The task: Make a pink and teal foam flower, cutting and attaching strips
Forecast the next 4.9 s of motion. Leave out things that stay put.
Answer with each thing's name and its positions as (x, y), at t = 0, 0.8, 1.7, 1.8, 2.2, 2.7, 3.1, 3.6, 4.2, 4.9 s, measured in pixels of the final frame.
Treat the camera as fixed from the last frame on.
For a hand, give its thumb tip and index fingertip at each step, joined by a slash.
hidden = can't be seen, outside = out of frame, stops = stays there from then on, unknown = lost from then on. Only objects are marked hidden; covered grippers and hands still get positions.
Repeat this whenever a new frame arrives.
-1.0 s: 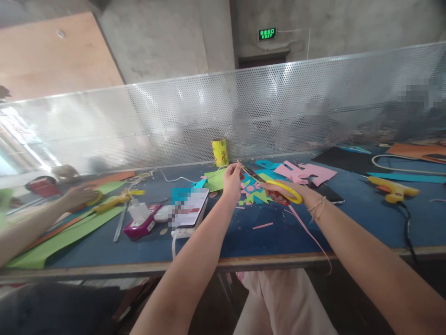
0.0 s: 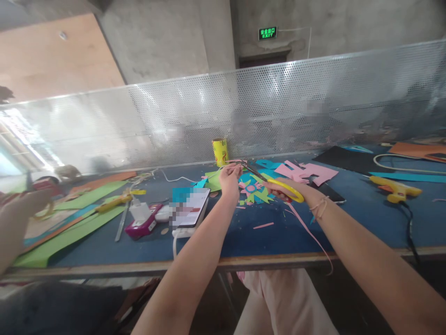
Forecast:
left hand: (239, 166)/(236, 165) (239, 165)/(236, 166) (246, 169)/(243, 168) (247, 169)/(244, 168) (250, 171)/(246, 169) (250, 171)/(248, 169) (248, 171)/(248, 168) (248, 170)/(248, 168) (244, 167)/(245, 170) (245, 167)/(245, 170)

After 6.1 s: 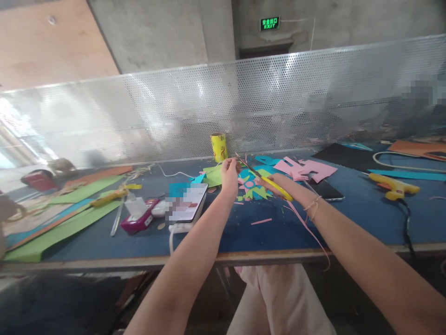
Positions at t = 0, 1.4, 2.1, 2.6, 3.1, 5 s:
left hand: (236, 161)/(237, 161) (248, 164)/(246, 165) stops

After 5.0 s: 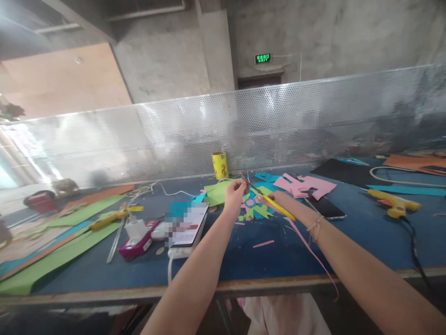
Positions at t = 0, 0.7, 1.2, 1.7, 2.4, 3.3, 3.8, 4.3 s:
yellow-handled scissors: hidden (268, 198) (268, 197) (267, 196) (269, 198) (281, 181) (282, 179) (279, 185)
thin pink foam strip: (247, 181) (247, 180) (248, 179) (250, 180) (245, 175) (264, 190) (265, 188) (254, 182)
left hand: (247, 183)/(246, 184) (250, 182)/(248, 186) (253, 182)/(250, 187) (253, 184)/(253, 185) (241, 182)/(242, 185) (263, 194)/(261, 196) (262, 186)/(260, 190) (246, 181)/(246, 185)

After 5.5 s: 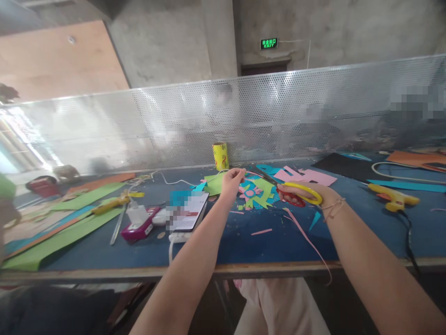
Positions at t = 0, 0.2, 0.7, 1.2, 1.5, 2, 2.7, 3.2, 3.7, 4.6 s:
right hand: (278, 187)/(282, 199) (278, 190)/(281, 200) (273, 193)/(280, 205) (271, 188)/(279, 201) (273, 188)/(280, 202) (274, 190)/(282, 202) (273, 190)/(283, 201) (272, 188)/(285, 200) (271, 190)/(284, 198) (272, 193)/(285, 199)

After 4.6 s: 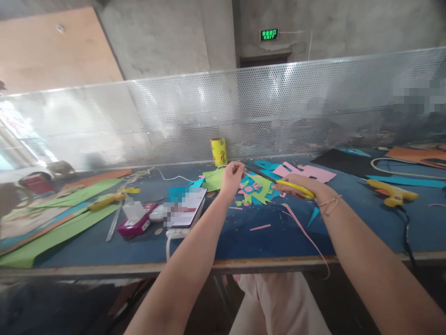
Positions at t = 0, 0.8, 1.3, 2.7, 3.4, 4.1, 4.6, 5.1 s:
yellow-handled scissors: (278, 182) (280, 169) (284, 166) (275, 175) (269, 185) (267, 186) (265, 184) (264, 184)
thin pink foam strip: (249, 170) (257, 171) (264, 174) (248, 166) (242, 165) (250, 167) stops
left hand: (244, 166)/(244, 168) (246, 170)/(247, 171) (259, 175)/(256, 177) (248, 170)/(246, 172) (243, 167)/(241, 169) (251, 170)/(247, 172) stops
right hand: (271, 189)/(284, 195) (269, 173)/(273, 178) (268, 173)/(276, 174) (264, 176)/(273, 186) (260, 190)/(267, 194) (260, 188)/(269, 191) stops

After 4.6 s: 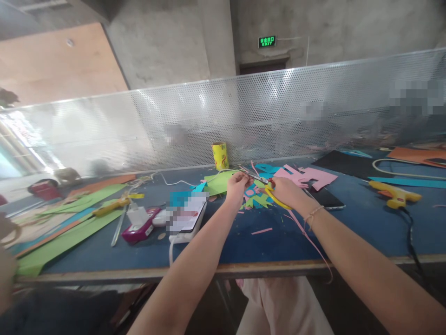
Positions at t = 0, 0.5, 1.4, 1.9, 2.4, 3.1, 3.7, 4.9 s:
right hand: (263, 190)/(272, 190) (261, 191)/(269, 192) (260, 191)/(270, 197) (257, 189)/(268, 201) (256, 189)/(264, 200) (258, 193)/(270, 194) (259, 193)/(270, 194) (258, 191)/(270, 199)

